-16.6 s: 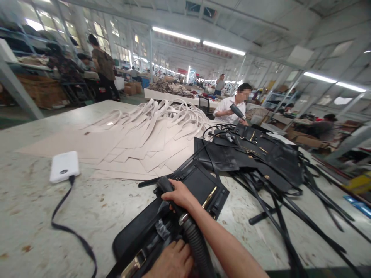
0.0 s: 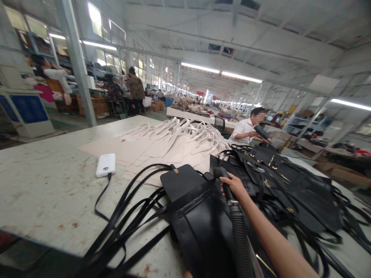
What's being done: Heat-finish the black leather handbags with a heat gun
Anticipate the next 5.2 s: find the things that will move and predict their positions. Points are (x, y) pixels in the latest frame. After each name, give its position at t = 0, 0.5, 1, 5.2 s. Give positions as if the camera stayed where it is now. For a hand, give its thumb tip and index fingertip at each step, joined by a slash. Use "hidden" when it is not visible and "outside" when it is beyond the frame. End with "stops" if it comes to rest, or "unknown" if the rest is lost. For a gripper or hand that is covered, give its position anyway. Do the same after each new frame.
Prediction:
black heat gun with hose: (227, 185) (224, 205) hidden hidden
black leather handbag with flap: hidden hidden (191, 225) (206, 210)
right hand: (221, 178)/(220, 176) (220, 204)/(217, 198) unknown

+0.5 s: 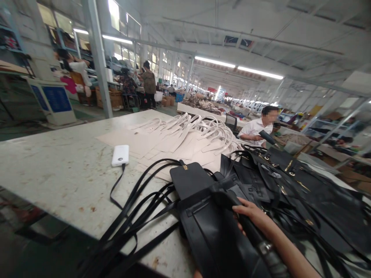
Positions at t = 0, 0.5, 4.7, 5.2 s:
black heat gun with hose: (238, 209) hidden hidden (209, 235)
black leather handbag with flap: hidden (203, 225) (219, 212) (220, 211)

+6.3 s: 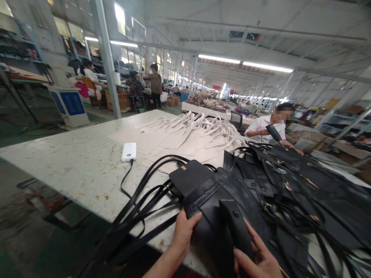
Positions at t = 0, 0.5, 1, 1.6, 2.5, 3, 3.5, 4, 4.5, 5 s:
black heat gun with hose: (236, 225) (232, 205) (237, 215) (237, 217) (226, 225) (218, 231) (222, 226) (226, 223) stops
black leather handbag with flap: (209, 207) (205, 219) (208, 215) (208, 215) hidden hidden hidden hidden hidden hidden
black leather handbag with pocket: hidden hidden (243, 186) (237, 190) (213, 212) (215, 211) (215, 214) (212, 222) (213, 224) (216, 224)
left hand: (202, 214)/(198, 205) (201, 239)/(197, 233) (197, 224)/(198, 223) (213, 197)/(210, 187) (195, 208)/(196, 207) (198, 214)/(199, 208) (197, 215)/(198, 209) (193, 215)/(191, 201) (198, 215)/(201, 216) (196, 224)/(205, 219)
right hand: (237, 246)/(245, 222) (231, 205)/(225, 193) (236, 224)/(244, 208) (235, 230)/(243, 215) unknown

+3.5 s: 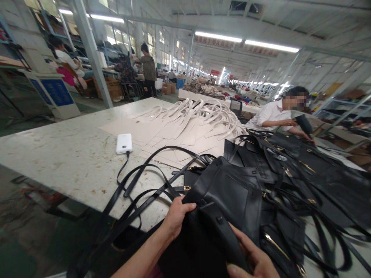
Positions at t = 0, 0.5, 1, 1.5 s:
black leather handbag with pocket: (217, 205) (214, 213) (216, 215) (218, 214)
left hand: (198, 206)/(199, 200) (194, 206)/(192, 192) (199, 206)/(203, 206) (197, 214)/(206, 209)

